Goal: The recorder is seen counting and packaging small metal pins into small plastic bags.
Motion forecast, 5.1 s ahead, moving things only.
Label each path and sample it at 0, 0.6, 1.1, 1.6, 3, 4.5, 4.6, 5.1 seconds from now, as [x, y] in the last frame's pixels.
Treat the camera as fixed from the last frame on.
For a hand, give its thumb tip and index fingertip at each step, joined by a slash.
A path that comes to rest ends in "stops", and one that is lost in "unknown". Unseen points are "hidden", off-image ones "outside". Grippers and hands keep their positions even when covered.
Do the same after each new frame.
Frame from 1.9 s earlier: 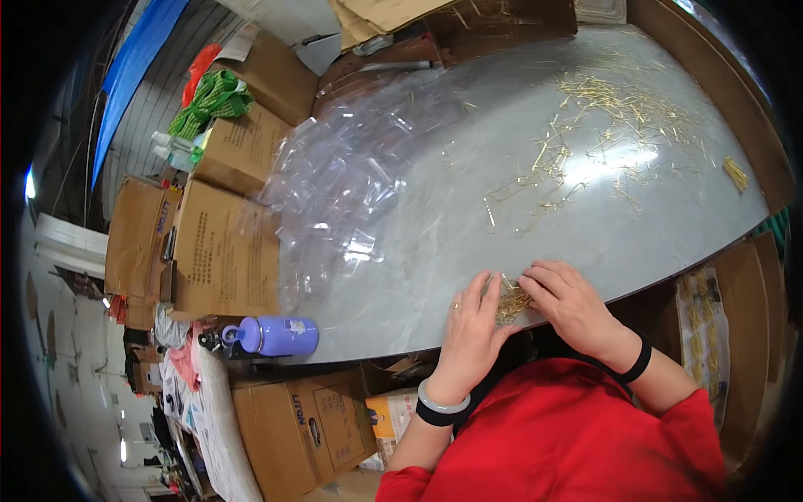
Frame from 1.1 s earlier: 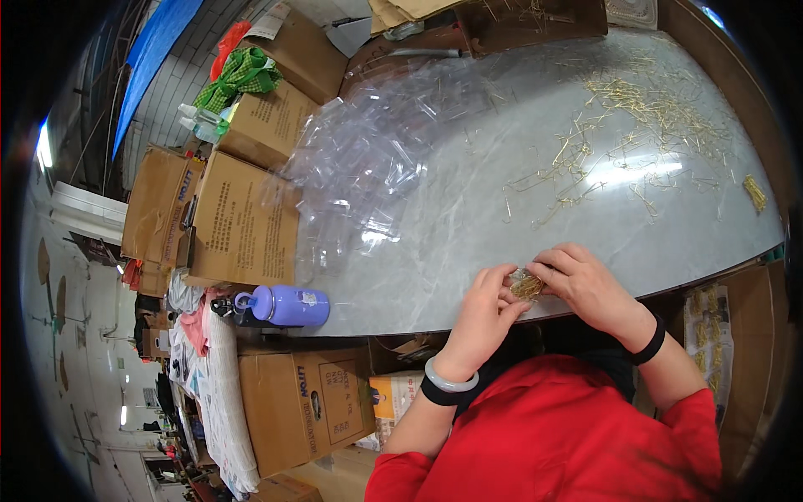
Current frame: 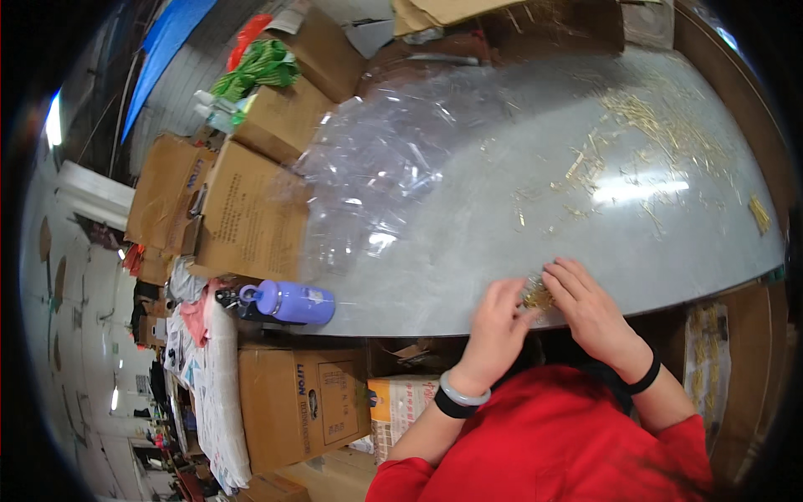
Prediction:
bunch of gold metal pins: [538, 296] [544, 286] [546, 283] [547, 288] [511, 350] [558, 292] [558, 292] [550, 297]
small clear plastic tray: hidden [417, 188] [460, 251] [482, 298] [514, 354] [558, 291] [559, 291] [552, 288]
left hand: [534, 311]/[527, 285] [432, 219]/[417, 198] [458, 281]/[452, 271] [470, 293]/[453, 286] [512, 363]/[515, 333] [552, 313]/[543, 273] [550, 311]/[542, 273] [548, 310]/[535, 271]
right hand: [569, 305]/[550, 276] [575, 292]/[557, 269] [574, 291]/[560, 270] [574, 305]/[561, 277] [541, 362]/[523, 340] [579, 285]/[574, 267] [580, 276]/[579, 263] [583, 292]/[584, 283]

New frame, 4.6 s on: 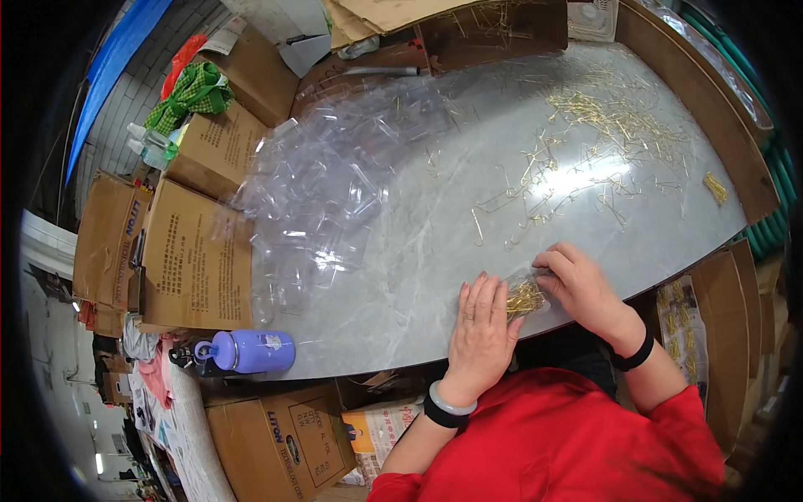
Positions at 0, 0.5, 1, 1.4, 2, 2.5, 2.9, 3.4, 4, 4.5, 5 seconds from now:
bunch of gold metal pins: [523, 297] [514, 302] [519, 301] [519, 288] [520, 294] [513, 296] [518, 296] [507, 307] [510, 307] [507, 302] [446, 286]
small clear plastic tray: [523, 296] [514, 293] [519, 294] [519, 289] [521, 294] [516, 297] [518, 298] [510, 308] [511, 307] [507, 306] [446, 287]
bunch of gold metal pins: hidden hidden hidden hidden hidden hidden hidden hidden hidden [558, 192] [530, 236]
right hand: [543, 277]/[540, 265] [549, 293]/[549, 285] [534, 291]/[529, 282] [536, 298]/[542, 291] [543, 283]/[545, 274] [537, 288]/[536, 276] [539, 273]/[533, 250] [545, 292]/[556, 295] [535, 306]/[524, 283] [527, 177]/[534, 135] [534, 259]/[520, 216]

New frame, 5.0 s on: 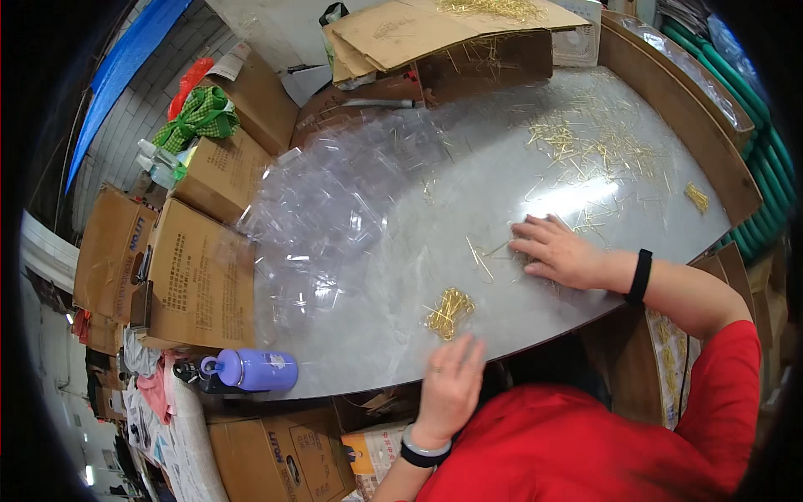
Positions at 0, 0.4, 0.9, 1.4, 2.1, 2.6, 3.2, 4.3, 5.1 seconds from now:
bunch of gold metal pins: [521, 260] [520, 284] [533, 285] [499, 318] [527, 306] [505, 320] [518, 323] [480, 325] [503, 320]
left hand: [476, 368]/[477, 336] [513, 335]/[491, 297] [540, 335]/[524, 290] [504, 344]/[473, 292] [521, 331]/[520, 292] [502, 336]/[483, 296] [508, 336]/[502, 293] [481, 334]/[462, 286] [428, 332]/[417, 300]
right hand: [525, 280]/[511, 241] [544, 314]/[529, 298] [543, 317]/[553, 273] [537, 317]/[507, 307] [549, 320]/[539, 298] [532, 328]/[522, 307] [526, 330]/[515, 281] [502, 327]/[492, 303] [471, 325]/[473, 309]

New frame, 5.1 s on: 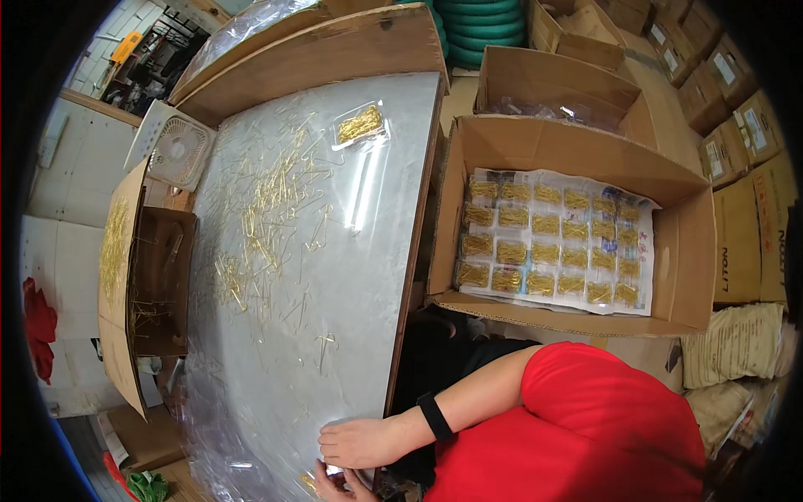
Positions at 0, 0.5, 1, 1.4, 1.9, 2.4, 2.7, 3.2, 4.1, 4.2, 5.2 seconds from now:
bunch of gold metal pins: [354, 448] [360, 432] [348, 444] [352, 454] [351, 460] [352, 459] [352, 461] [349, 455] [357, 437] [358, 436] [354, 455]
left hand: [355, 469]/[324, 465] [369, 446]/[334, 435] [368, 446]/[323, 444] [371, 451]/[321, 447] [367, 464]/[328, 458] [375, 466]/[337, 460] [374, 467]/[336, 466] [381, 462]/[337, 463] [374, 448]/[333, 441] [375, 448]/[335, 440] [367, 449]/[330, 446]
right hand: [350, 464]/[337, 457] [366, 419]/[323, 408] [379, 439]/[321, 444] [365, 451]/[326, 454] [369, 447]/[341, 451] [370, 445]/[339, 447] [372, 449]/[340, 452] [365, 446]/[341, 448] [387, 424]/[340, 429] [385, 423]/[341, 428] [366, 460]/[326, 453]

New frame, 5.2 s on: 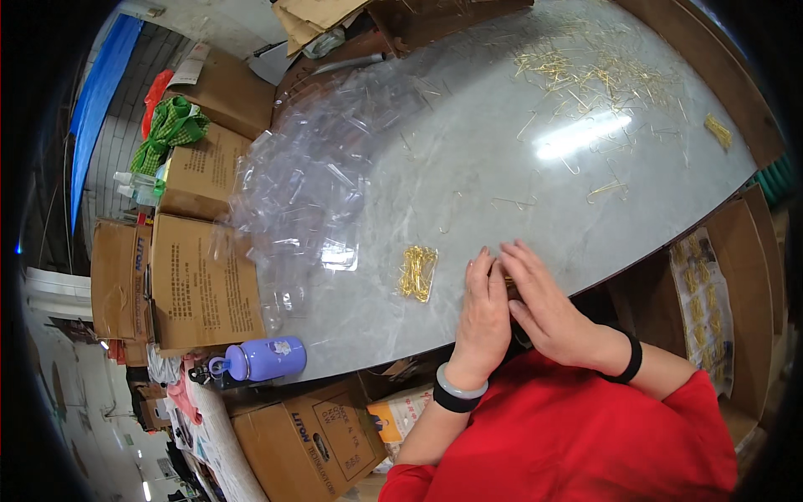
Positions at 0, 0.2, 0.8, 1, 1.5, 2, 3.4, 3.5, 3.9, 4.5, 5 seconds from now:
bunch of gold metal pins: [417, 272] [417, 272] [417, 272] [417, 272] [417, 272] [423, 281] [510, 350] [504, 354] [496, 353] [517, 277] [521, 279]
small clear plastic tray: [418, 274] [418, 274] [418, 274] [418, 274] [418, 274] [424, 280] [513, 349] [507, 352] [499, 351] [518, 281] [523, 279]
bunch of gold metal pins: [509, 284] [498, 284] [493, 279] [497, 275] [499, 276] [502, 274] [506, 315] [504, 343] [501, 344] [519, 272] [522, 277]
left hand: [504, 292]/[497, 253] [506, 294]/[480, 253] [486, 311]/[480, 307] [492, 299]/[488, 294] [412, 305]/[409, 306] [415, 300]/[420, 305] [485, 352]/[492, 335] [484, 352]/[491, 334] [481, 351]/[481, 319] [520, 300]/[493, 261] [514, 302]/[500, 271]
right hand: [520, 299]/[510, 254] [519, 291]/[500, 260] [530, 297]/[508, 268] [527, 295]/[510, 263] [530, 289]/[513, 265] [528, 284]/[513, 258] [530, 310]/[511, 296] [533, 337]/[512, 324] [530, 341]/[505, 330] [541, 286]/[532, 249] [554, 260]/[545, 233]

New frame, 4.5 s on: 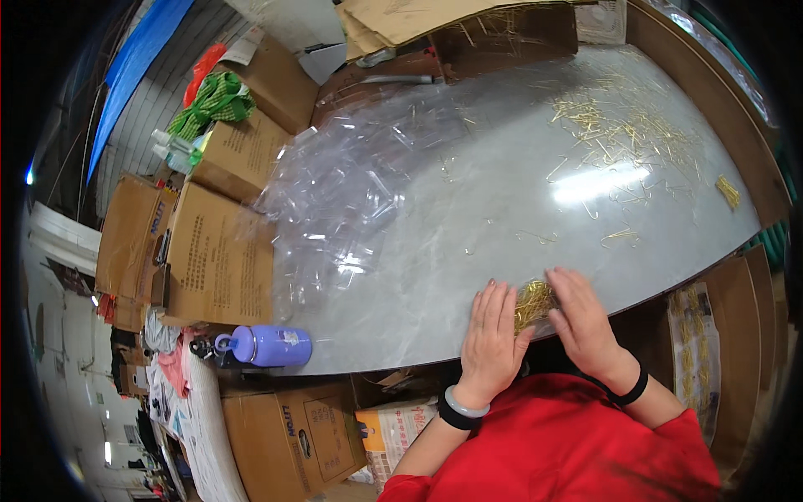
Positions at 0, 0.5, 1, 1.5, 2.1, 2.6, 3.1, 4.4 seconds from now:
bunch of gold metal pins: [533, 302] [536, 306] [534, 305] [536, 304] [533, 304] [519, 310] [518, 300] [545, 302]
small clear plastic tray: [533, 306] [537, 306] [535, 306] [537, 305] [534, 304] [519, 309] [518, 300] [545, 302]
bunch of gold metal pins: [533, 300] [535, 305] [533, 304] [535, 304] [533, 304] [519, 310] [519, 299] [545, 301]
left hand: [530, 326]/[511, 286] [523, 327]/[516, 296] [523, 327]/[518, 296] [523, 327]/[518, 294] [522, 327]/[518, 295] [520, 322]/[508, 286] [482, 347]/[481, 282] [539, 317]/[529, 273]
right hand: [551, 316]/[548, 280] [566, 293]/[562, 267] [554, 302]/[548, 288] [559, 294]/[563, 287] [553, 319]/[560, 291] [530, 337]/[533, 289] [510, 324]/[516, 281] [548, 323]/[545, 276]

